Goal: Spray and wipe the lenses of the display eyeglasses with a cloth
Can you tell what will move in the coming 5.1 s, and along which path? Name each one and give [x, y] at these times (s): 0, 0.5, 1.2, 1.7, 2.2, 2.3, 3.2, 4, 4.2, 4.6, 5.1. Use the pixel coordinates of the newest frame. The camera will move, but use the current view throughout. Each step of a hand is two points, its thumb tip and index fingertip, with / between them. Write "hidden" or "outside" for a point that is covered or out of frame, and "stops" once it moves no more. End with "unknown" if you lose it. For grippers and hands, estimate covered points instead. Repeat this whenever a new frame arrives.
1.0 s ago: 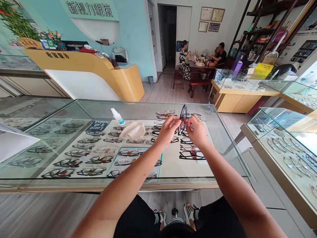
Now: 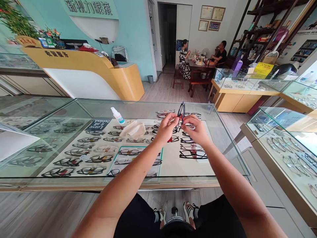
dark-framed eyeglasses: [181, 117] [179, 115] [184, 116] [179, 115] [176, 113] [181, 117] [188, 118] [188, 117] [189, 116] [188, 116] [181, 120]
small white spray bottle: [118, 116] [118, 116] [118, 116] [118, 116] [118, 116] [118, 116] [115, 115] [116, 107] [138, 106] [162, 119] [170, 121]
left hand: [181, 117]/[179, 119] [178, 116]/[176, 118] [185, 121]/[180, 122] [182, 118]/[177, 120] [179, 117]/[175, 118] [184, 122]/[179, 121] [114, 109]/[119, 107] [119, 103]/[124, 104] [132, 95]/[143, 102] [152, 100]/[166, 120] [170, 110]/[172, 123]
right hand: [182, 125]/[183, 127] [197, 115]/[196, 116] [186, 120]/[192, 111] [193, 123]/[192, 110] [183, 124]/[184, 121] [179, 129]/[179, 124] [184, 123]/[183, 123] [185, 122]/[184, 123] [185, 121]/[183, 122] [184, 121]/[181, 122] [180, 126]/[176, 129]

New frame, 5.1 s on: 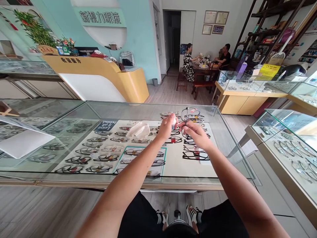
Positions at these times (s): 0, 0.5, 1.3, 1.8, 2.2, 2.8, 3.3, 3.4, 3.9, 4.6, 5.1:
dark-framed eyeglasses: [185, 122] [183, 123] [192, 117] [193, 118] [194, 118] [193, 118] [193, 119] [193, 118] [192, 117] [192, 122] [189, 124]
small white spray bottle: [174, 122] [176, 123] [176, 121] [132, 110] [121, 116] stops
beige cleaning cloth: [139, 130] [139, 130] [139, 130] [139, 130] [139, 130] [139, 130] [142, 132] [141, 132] [144, 121] [173, 136] [179, 147]
left hand: [174, 111]/[176, 124] [176, 113]/[177, 125] [178, 117]/[177, 127] [140, 111]/[136, 108] [128, 118]/[125, 114] [124, 115]/[111, 111] [147, 125]/[140, 123] [146, 124]/[139, 122] [143, 110]/[140, 111] [170, 122]/[167, 123] [176, 133]/[179, 136]
right hand: [183, 127]/[179, 130] [181, 129]/[177, 132] [192, 119]/[185, 122] [193, 119]/[186, 121] [193, 120]/[187, 121] [193, 120]/[187, 122] [192, 120]/[186, 122] [193, 120]/[186, 122] [192, 120]/[185, 123] [195, 123]/[185, 128] [193, 126]/[187, 133]

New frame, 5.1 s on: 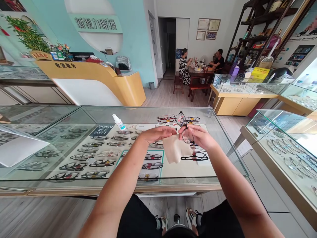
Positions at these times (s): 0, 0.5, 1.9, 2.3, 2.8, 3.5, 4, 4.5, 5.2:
beige cleaning cloth: [175, 147] [171, 144] [178, 119] [176, 122] [181, 121] [182, 122] [180, 122] stops
left hand: [173, 134]/[176, 137] [176, 133]/[177, 133] [178, 121]/[172, 127] [168, 115]/[170, 124] [175, 118]/[172, 122] [178, 119]/[176, 119] [179, 121]/[178, 121] [179, 121]/[180, 121] [183, 127]/[180, 122]
right hand: [188, 128]/[183, 134] [189, 123]/[181, 128] [180, 127]/[178, 137] [179, 128]/[173, 136] [180, 128]/[174, 136] [180, 129]/[175, 138] stops

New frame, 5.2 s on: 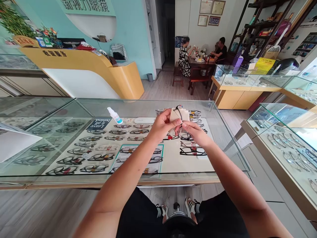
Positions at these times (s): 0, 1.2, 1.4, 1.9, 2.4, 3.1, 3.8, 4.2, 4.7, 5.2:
beige cleaning cloth: [178, 117] [177, 119] [175, 120] [176, 125] [175, 127] [175, 120] [176, 122] [176, 122] [175, 125] [174, 126]
left hand: [184, 122]/[180, 116] [184, 120]/[180, 118] [180, 116]/[178, 117] [179, 115]/[179, 118] [178, 115]/[177, 119] [180, 115]/[176, 119] [182, 117]/[176, 121] [176, 114]/[176, 119] [183, 125]/[180, 116] [178, 113]/[174, 122]
right hand: [181, 123]/[177, 134] [181, 124]/[176, 135] [183, 121]/[181, 127] [181, 124]/[190, 133] [181, 126]/[184, 134] [179, 125]/[177, 131] [180, 128]/[178, 131] [183, 124]/[182, 129] [183, 124]/[183, 130] [179, 127]/[177, 133]

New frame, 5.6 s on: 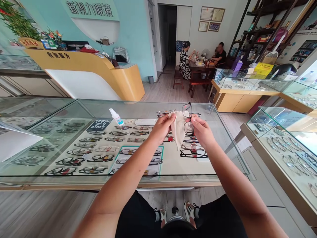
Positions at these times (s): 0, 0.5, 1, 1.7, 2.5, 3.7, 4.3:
beige cleaning cloth: [178, 129] [182, 134] [183, 132] [182, 133] [184, 131] [186, 130] [182, 129]
left hand: [178, 114]/[177, 120] [185, 122]/[183, 129] [187, 123]/[181, 132] [188, 126]/[182, 133] [193, 134]/[184, 134] [195, 133]/[192, 125] [190, 125]/[184, 131]

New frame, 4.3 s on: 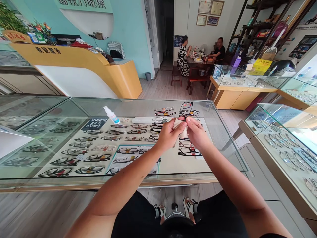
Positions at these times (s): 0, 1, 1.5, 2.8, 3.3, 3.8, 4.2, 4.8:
dark-framed eyeglasses: [186, 117] [189, 117] [186, 116] [187, 117] [187, 117] [197, 112] [199, 111] [190, 114]
beige cleaning cloth: [180, 128] [186, 132] [180, 128] [184, 132] [180, 132] [173, 126] [137, 117] [131, 130]
left hand: [189, 123]/[182, 129] [192, 130]/[193, 125] [190, 125]/[185, 127] [186, 121]/[187, 128] [190, 123]/[183, 130] [170, 108]/[171, 115] [137, 99]/[138, 105] [168, 112]/[163, 98]
right hand: [186, 118]/[181, 123] [191, 116]/[187, 119] [187, 119]/[182, 121] [188, 117]/[183, 122] unknown

